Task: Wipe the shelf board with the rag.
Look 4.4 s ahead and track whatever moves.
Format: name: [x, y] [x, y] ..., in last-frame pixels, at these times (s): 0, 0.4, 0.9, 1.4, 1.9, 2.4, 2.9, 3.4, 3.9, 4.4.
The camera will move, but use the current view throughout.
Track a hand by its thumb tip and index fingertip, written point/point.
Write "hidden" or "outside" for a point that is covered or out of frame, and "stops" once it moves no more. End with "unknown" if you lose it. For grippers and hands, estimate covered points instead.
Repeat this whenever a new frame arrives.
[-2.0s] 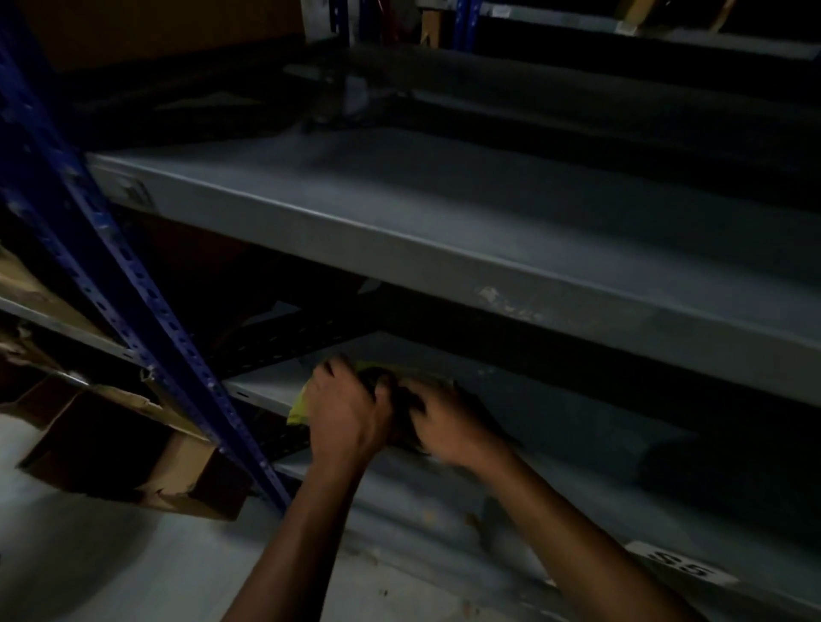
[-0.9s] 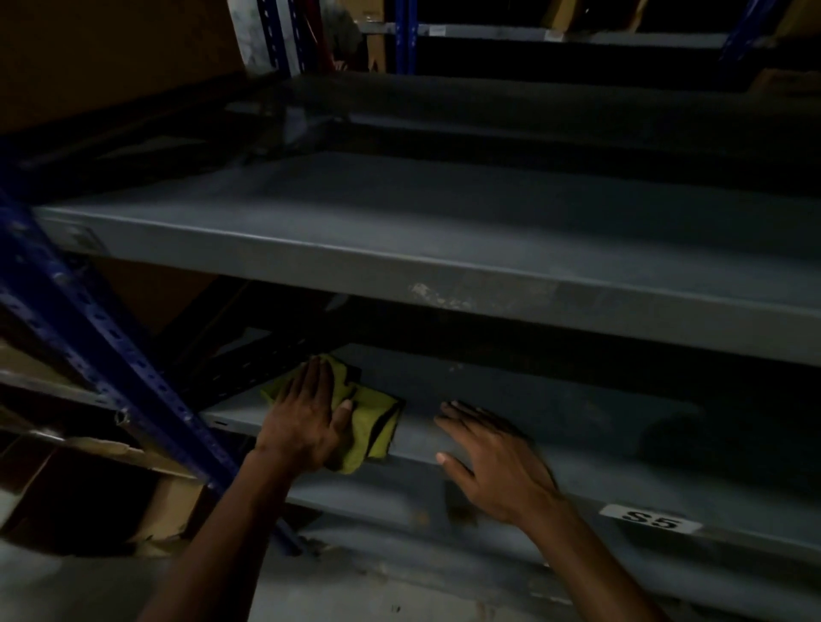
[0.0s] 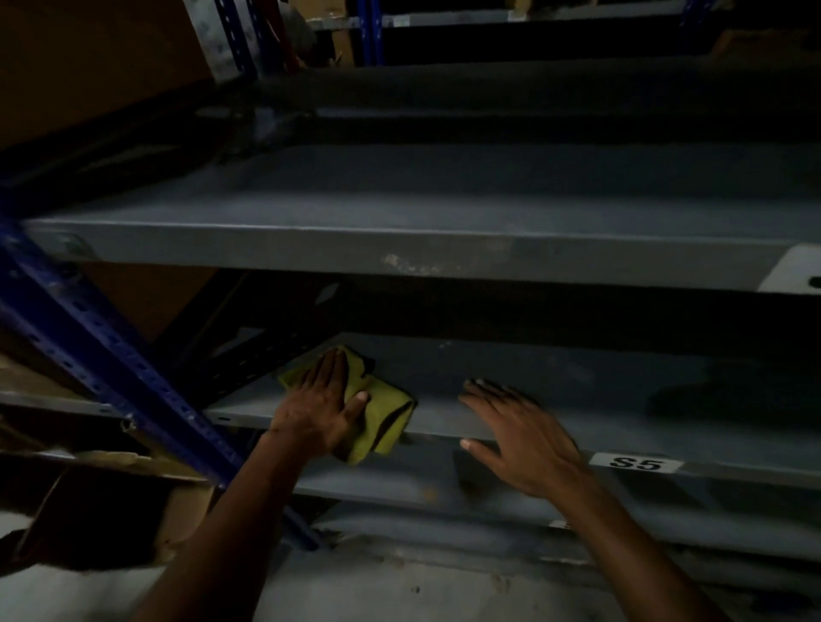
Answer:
yellow-green rag: [351, 403] [390, 385] [407, 414] [394, 403] [415, 406] [424, 395] [440, 421] [460, 400] [472, 413] [515, 406]
left hand: [365, 391]/[338, 352] [406, 373]/[373, 339] [426, 406]/[405, 359] [429, 385]/[404, 340] [449, 396]/[432, 348] [458, 374]/[436, 346] [474, 406]/[458, 364] [496, 385]/[476, 341] [510, 404]/[492, 356] [556, 390]/[531, 348]
right hand: [464, 438]/[462, 389] [481, 439]/[481, 399] [480, 437]/[483, 398] [482, 439]/[483, 399] [484, 440]/[482, 400] [538, 452]/[534, 413] [539, 448]/[537, 414] [538, 447]/[537, 415] [551, 451]/[554, 418] [605, 464]/[592, 420]

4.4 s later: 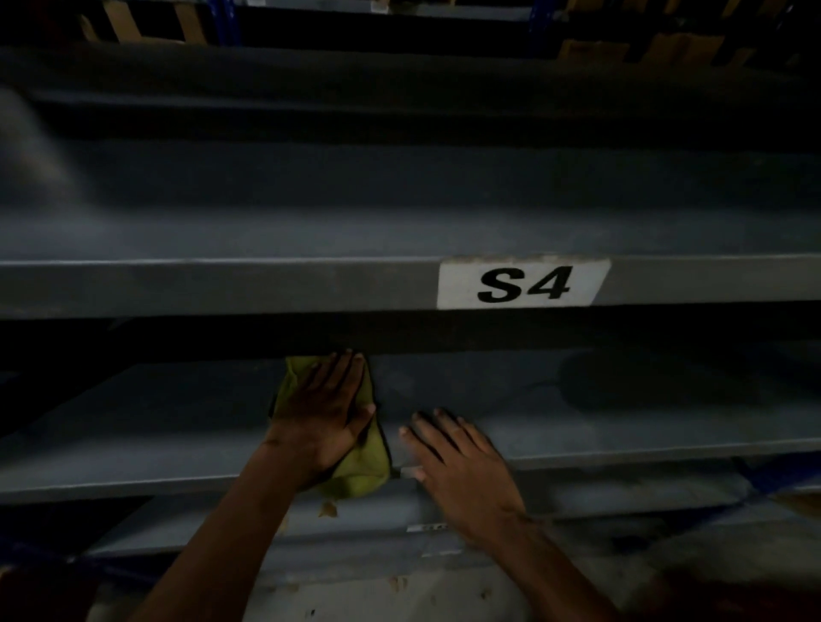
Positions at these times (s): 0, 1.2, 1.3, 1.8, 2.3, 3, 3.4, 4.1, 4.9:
yellow-green rag: [331, 426] [398, 432] [400, 439] [391, 426] [444, 432] [450, 419] [463, 436] [475, 422] [474, 422]
left hand: [369, 404]/[354, 359] [440, 418]/[422, 363] [440, 429]/[423, 371] [435, 408]/[407, 349] [487, 423]/[465, 366] [496, 404]/[457, 348] [498, 419]/[476, 366] [516, 400]/[476, 348] [507, 405]/[472, 349]
right hand: [418, 475]/[408, 430] [491, 472]/[490, 422] [491, 471]/[492, 422] [532, 471]/[531, 428] [545, 461]/[531, 422] [550, 468]/[529, 427] [553, 478]/[530, 426] [546, 471]/[521, 436] [554, 467]/[534, 433]

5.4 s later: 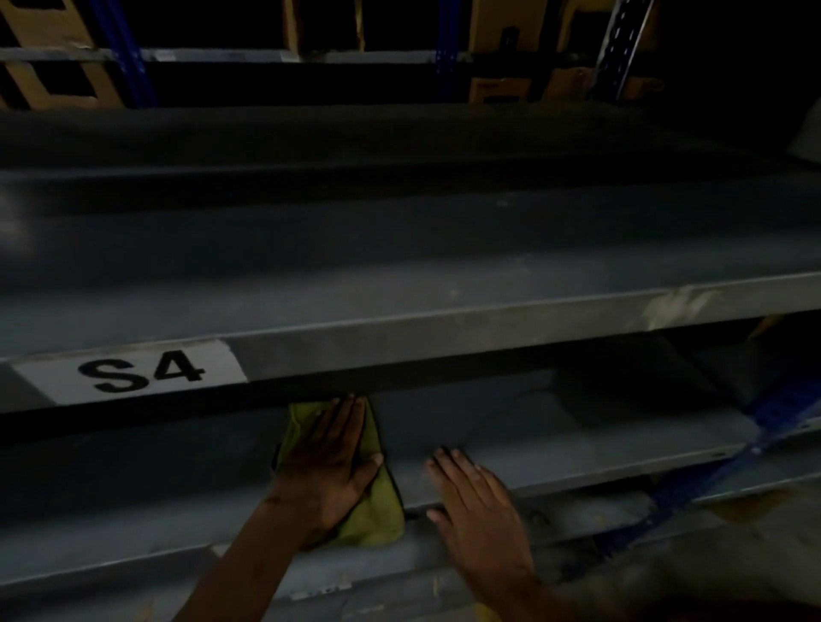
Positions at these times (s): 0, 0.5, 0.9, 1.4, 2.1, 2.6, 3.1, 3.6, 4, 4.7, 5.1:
yellow-green rag: [340, 471] [336, 482] [371, 466] [383, 482] [425, 467] [398, 475] [456, 448] [459, 465] [484, 442] [508, 464] [516, 441]
left hand: [377, 449]/[356, 408] [372, 460]/[351, 403] [409, 440]/[382, 402] [421, 461]/[395, 402] [464, 449]/[434, 390] [433, 453]/[406, 392] [493, 428]/[463, 377] [495, 451]/[467, 389] [522, 423]/[488, 374] [541, 443]/[507, 388] [551, 417]/[515, 372]
right hand: [431, 518]/[433, 468] [434, 498]/[436, 460] [441, 515]/[432, 466] [504, 483]/[503, 464] [510, 482]/[502, 454] [544, 479]/[543, 448] [557, 476]/[555, 444] [560, 474]/[555, 445] [566, 476]/[554, 445] [590, 471]/[585, 439] [613, 465]/[601, 436]

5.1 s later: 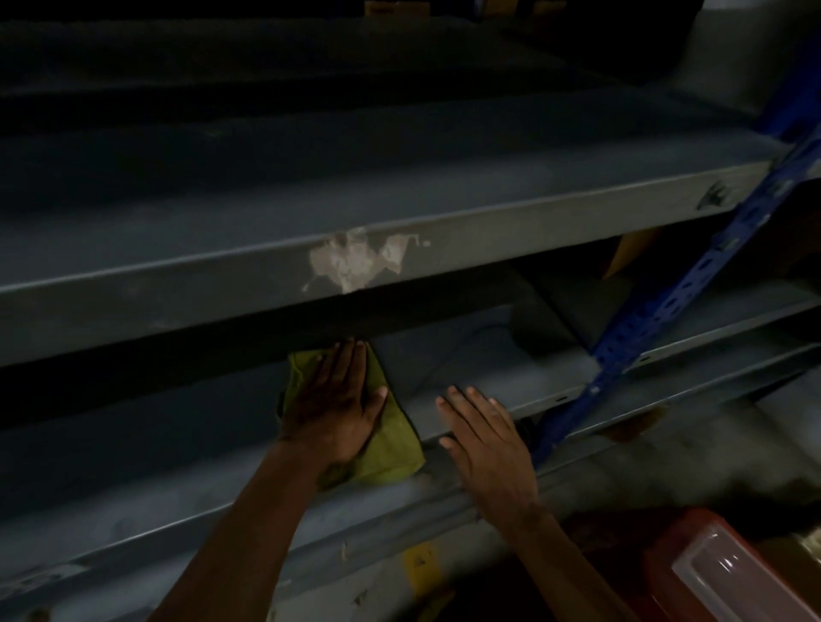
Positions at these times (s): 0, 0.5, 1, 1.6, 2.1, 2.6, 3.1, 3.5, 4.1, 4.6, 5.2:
yellow-green rag: [350, 415] [367, 429] [353, 433] [393, 416] [388, 422] [429, 402] [426, 410] [437, 398] [463, 405] [456, 390] [486, 382]
left hand: [382, 386]/[358, 340] [398, 409]/[387, 351] [385, 404]/[366, 371] [423, 388]/[400, 333] [418, 394]/[392, 383] [456, 367]/[433, 323] [459, 384]/[433, 335] [463, 376]/[435, 353] [496, 387]/[470, 337] [480, 360]/[450, 335] [511, 355]/[485, 321]
right hand: [447, 428]/[443, 397] [445, 429]/[443, 402] [447, 431]/[445, 397] [458, 434]/[442, 398] [465, 428]/[465, 392] [492, 418]/[483, 382] [486, 418]/[484, 386] [518, 406]/[516, 396] [535, 407]/[522, 403] [555, 403]/[543, 398] [568, 390]/[548, 390]

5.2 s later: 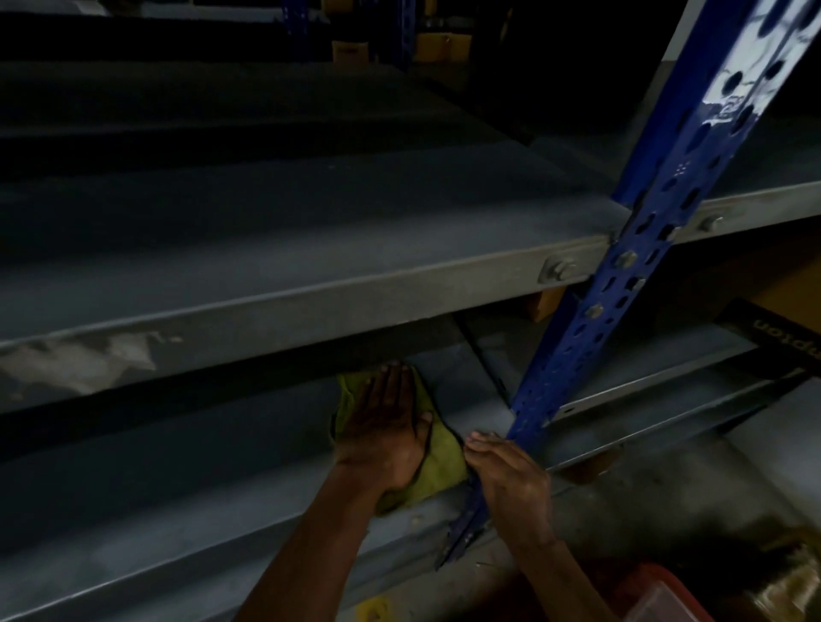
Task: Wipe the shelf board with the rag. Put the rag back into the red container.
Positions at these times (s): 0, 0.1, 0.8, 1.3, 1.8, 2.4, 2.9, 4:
yellow-green rag: [399, 437] [405, 448] [430, 417] [444, 422] [459, 425] [430, 492] [444, 585] outside
left hand: [425, 408]/[404, 370] [433, 419]/[410, 371] [457, 385]/[445, 342] [475, 394]/[463, 351] [498, 402]/[493, 364] [463, 472]/[470, 434] [438, 513]/[444, 491] [639, 598]/[657, 602]
right hand: [478, 450]/[463, 447] [478, 449]/[463, 447] [493, 475]/[479, 458] [490, 483]/[481, 469] [495, 488]/[479, 482] [474, 485]/[451, 485] [457, 568]/[432, 506] outside

